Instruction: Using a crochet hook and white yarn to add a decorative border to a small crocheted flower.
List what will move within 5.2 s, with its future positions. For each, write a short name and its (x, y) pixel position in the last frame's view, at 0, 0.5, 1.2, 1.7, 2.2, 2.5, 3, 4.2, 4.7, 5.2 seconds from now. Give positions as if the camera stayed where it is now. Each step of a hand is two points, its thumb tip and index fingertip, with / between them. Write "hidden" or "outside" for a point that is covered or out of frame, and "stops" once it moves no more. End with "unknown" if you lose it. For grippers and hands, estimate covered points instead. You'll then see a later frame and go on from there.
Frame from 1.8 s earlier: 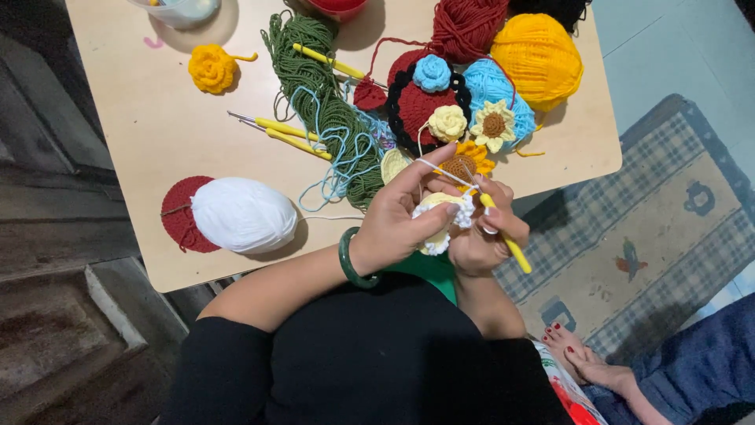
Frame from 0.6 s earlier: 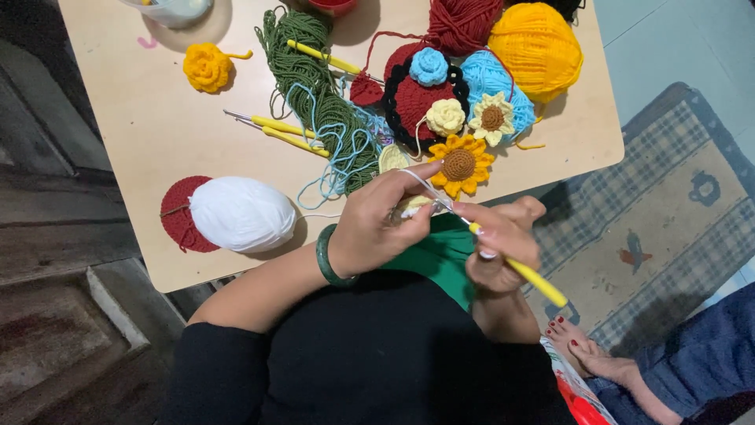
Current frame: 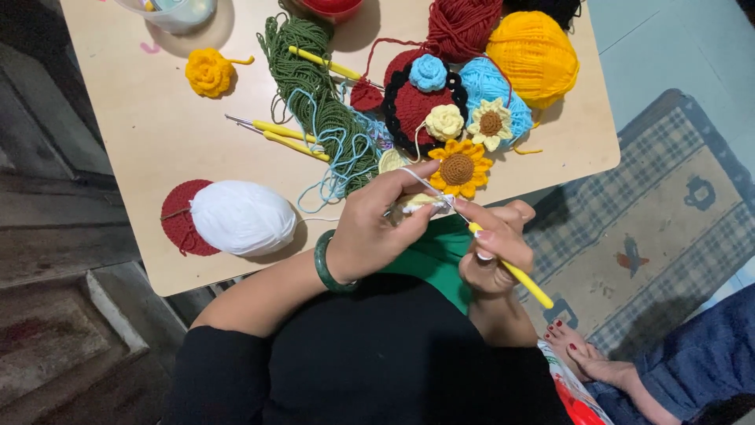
yellow-handled crochet hook: (501, 260) (481, 247) (509, 244) (523, 242) (497, 263) (500, 257) (482, 268) (511, 238) (489, 256) (488, 256)
pale yellow crocheted flower with white border: (423, 204) (424, 207) (427, 215) (424, 208) (422, 223) (423, 219) (441, 217) (431, 223) (440, 225) (441, 222)
left hand: (433, 205)/(436, 166) (445, 214)/(439, 154) (440, 214)/(438, 141) (433, 213)/(445, 144) (435, 217)/(461, 167) (435, 219)/(458, 172) (471, 232)/(477, 166) (452, 223)/(462, 164) (457, 226)/(464, 168) (456, 228)/(459, 163)
right hand: (477, 264)/(478, 240) (463, 250)/(467, 236) (500, 255)/(494, 237) (522, 253)/(507, 234) (467, 263)/(462, 250) (477, 257)/(458, 247) (455, 240)/(460, 246) (494, 239)/(486, 235) (470, 249)/(465, 237) (475, 248)/(470, 237)

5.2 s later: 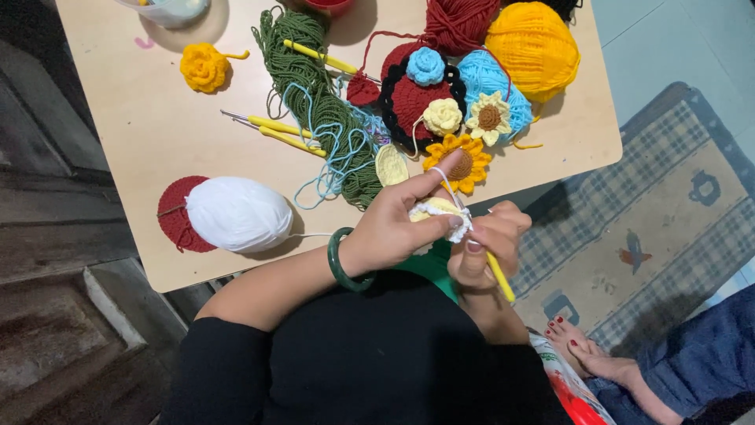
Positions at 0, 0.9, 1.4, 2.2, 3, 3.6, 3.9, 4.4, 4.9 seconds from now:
yellow-handled crochet hook: (487, 251) (505, 239) (509, 239) (500, 235) (500, 239) (492, 241) (494, 232) (492, 243) (514, 225)
left hand: (454, 223)/(457, 157) (447, 219)/(448, 134) (443, 228)/(457, 143) (452, 212)/(457, 129) (460, 213)/(466, 140) (454, 213)/(448, 125) (456, 217)/(445, 113) (453, 223)/(452, 110) (423, 233)/(441, 171)
right hand: (474, 244)/(469, 233) (494, 234)/(487, 229) (497, 235)/(488, 232) (491, 228)/(488, 221) (492, 229)/(488, 225) (484, 231)/(481, 228) (488, 224)/(484, 220) (474, 238)/(475, 222) (508, 226)/(491, 224)

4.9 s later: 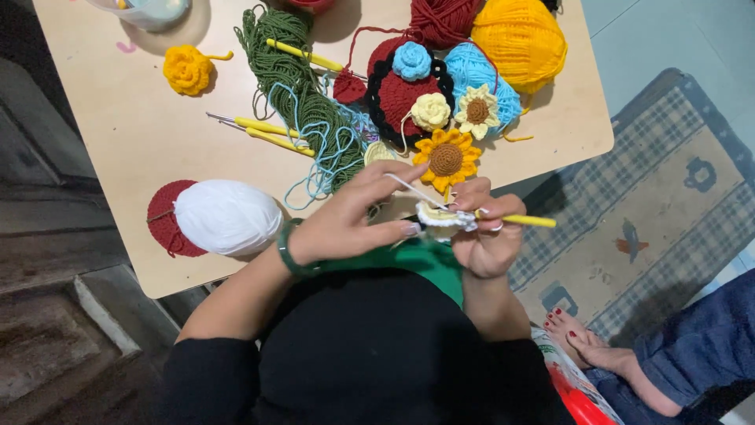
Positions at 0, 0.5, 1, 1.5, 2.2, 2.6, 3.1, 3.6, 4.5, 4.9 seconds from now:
yellow-handled crochet hook: (505, 218) (507, 193) (496, 206) (502, 195) (479, 244) (479, 236) (486, 214) (491, 223) (500, 248) (503, 248)
pale yellow crocheted flower with white border: (444, 218) (454, 221) (419, 239) (444, 224) (420, 214) (419, 214) (415, 211) (412, 216) (403, 228) (401, 229)
left hand: (413, 230)/(428, 167) (200, 128)/(182, 92) (406, 184)/(425, 178) (397, 209)/(411, 203) (445, 206)/(448, 153) (445, 207)/(446, 144) (437, 201)/(431, 119) (433, 214)/(434, 129) (419, 230)/(449, 157) (413, 227)/(456, 171)
right hand: (499, 220)/(483, 219) (504, 200)/(496, 198) (483, 220)/(463, 214) (497, 202)/(480, 199) (452, 238)/(451, 222) (465, 232)/(457, 224) (485, 209)/(477, 203) (486, 220)/(477, 217) (474, 250)/(465, 244) (475, 251)/(463, 245)

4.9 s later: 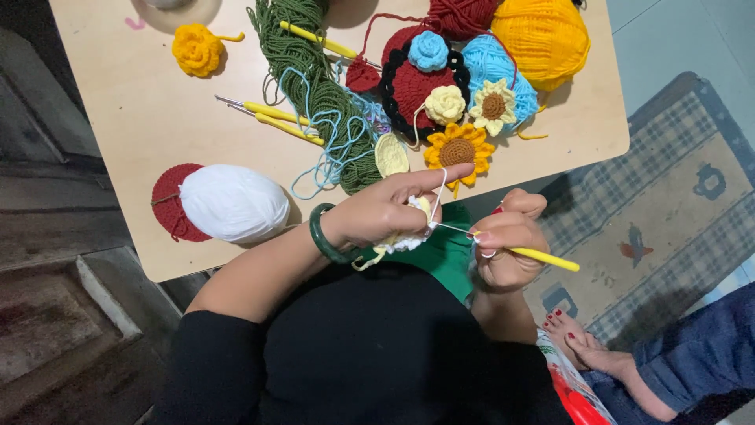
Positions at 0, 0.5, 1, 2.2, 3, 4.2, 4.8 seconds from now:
yellow-handled crochet hook: (513, 248) (515, 232) (501, 219) (496, 242) (503, 239) (509, 238) (497, 240)
pale yellow crocheted flower with white border: (409, 224) (412, 222) (431, 218) (436, 223) (432, 223) (413, 233) (425, 238)
left hand: (422, 223)/(469, 167) (425, 226)/(470, 160) (437, 221)/(470, 149) (450, 214)/(472, 133) (443, 220)/(473, 135) (427, 234)/(472, 157) (443, 229)/(482, 144)
right hand: (485, 250)/(472, 243) (497, 230)/(480, 227) (491, 215)/(485, 210) (486, 245)/(484, 240) (492, 239)/(485, 236) (510, 241)/(504, 238) (486, 245)/(484, 246)

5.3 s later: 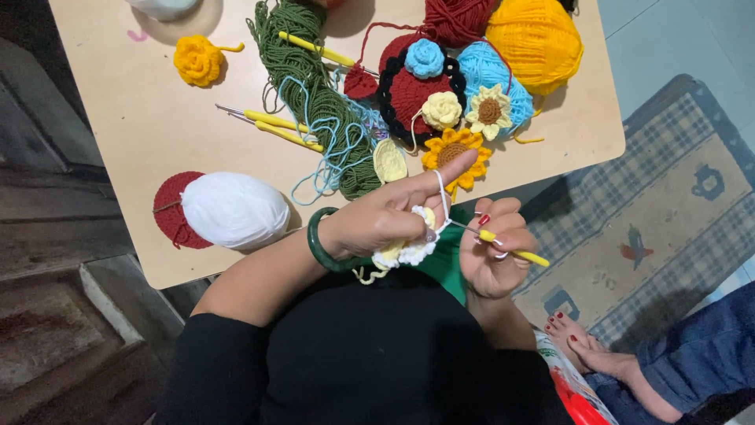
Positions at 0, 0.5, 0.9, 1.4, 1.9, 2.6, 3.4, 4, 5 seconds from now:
yellow-handled crochet hook: (501, 243) (497, 239) (498, 228) (497, 214) (494, 205) (496, 194) (526, 202) (512, 240) (499, 251)
pale yellow crocheted flower with white border: (409, 238) (430, 238) (446, 222) (448, 215) (445, 211) (442, 214) (424, 213) (422, 212) (436, 234)
left hand: (425, 239)/(470, 157) (444, 234)/(481, 161) (455, 219)/(473, 148) (453, 202)/(454, 129) (464, 204)/(448, 116) (455, 206)/(436, 113) (440, 199)/(419, 79) (434, 201)/(419, 103) (452, 224)/(427, 103)
right hand: (499, 250)/(495, 250) (488, 247)/(487, 232) (487, 230)/(479, 219) (487, 212)/(485, 203) (482, 197)/(480, 192) (493, 190)/(491, 183) (521, 211)/(504, 202) (491, 241)/(483, 225) (487, 246)/(487, 244)

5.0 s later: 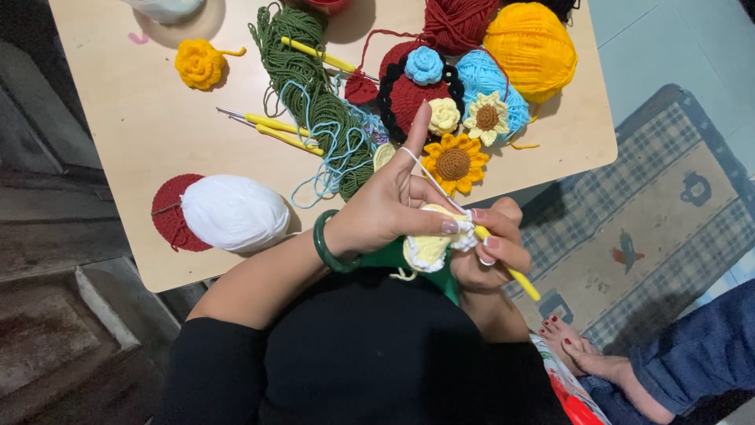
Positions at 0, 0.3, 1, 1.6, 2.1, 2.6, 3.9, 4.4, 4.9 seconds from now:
yellow-handled crochet hook: (498, 254) (514, 256) (529, 231) (509, 247) (496, 247) (501, 230) (511, 234) stops
pale yellow crocheted flower with white border: (436, 237) (434, 240) (429, 218) (434, 209) (428, 209) (430, 211) (428, 221) (426, 223) (417, 229)
left hand: (452, 228)/(427, 109) (444, 231)/(433, 116) (444, 219)/(449, 121) (452, 231)/(449, 129) (459, 212)/(455, 131) (454, 218)/(453, 128) (448, 233)/(461, 132) (447, 233)/(464, 130) (441, 240)/(470, 146)
right hand: (486, 250)/(486, 247) (499, 260)/(498, 251) (526, 237)/(509, 225) (496, 253)/(478, 236) (483, 252)/(466, 234) (498, 231)/(483, 222) (507, 234)/(489, 232) (503, 239)/(485, 236) (501, 243)/(482, 239)

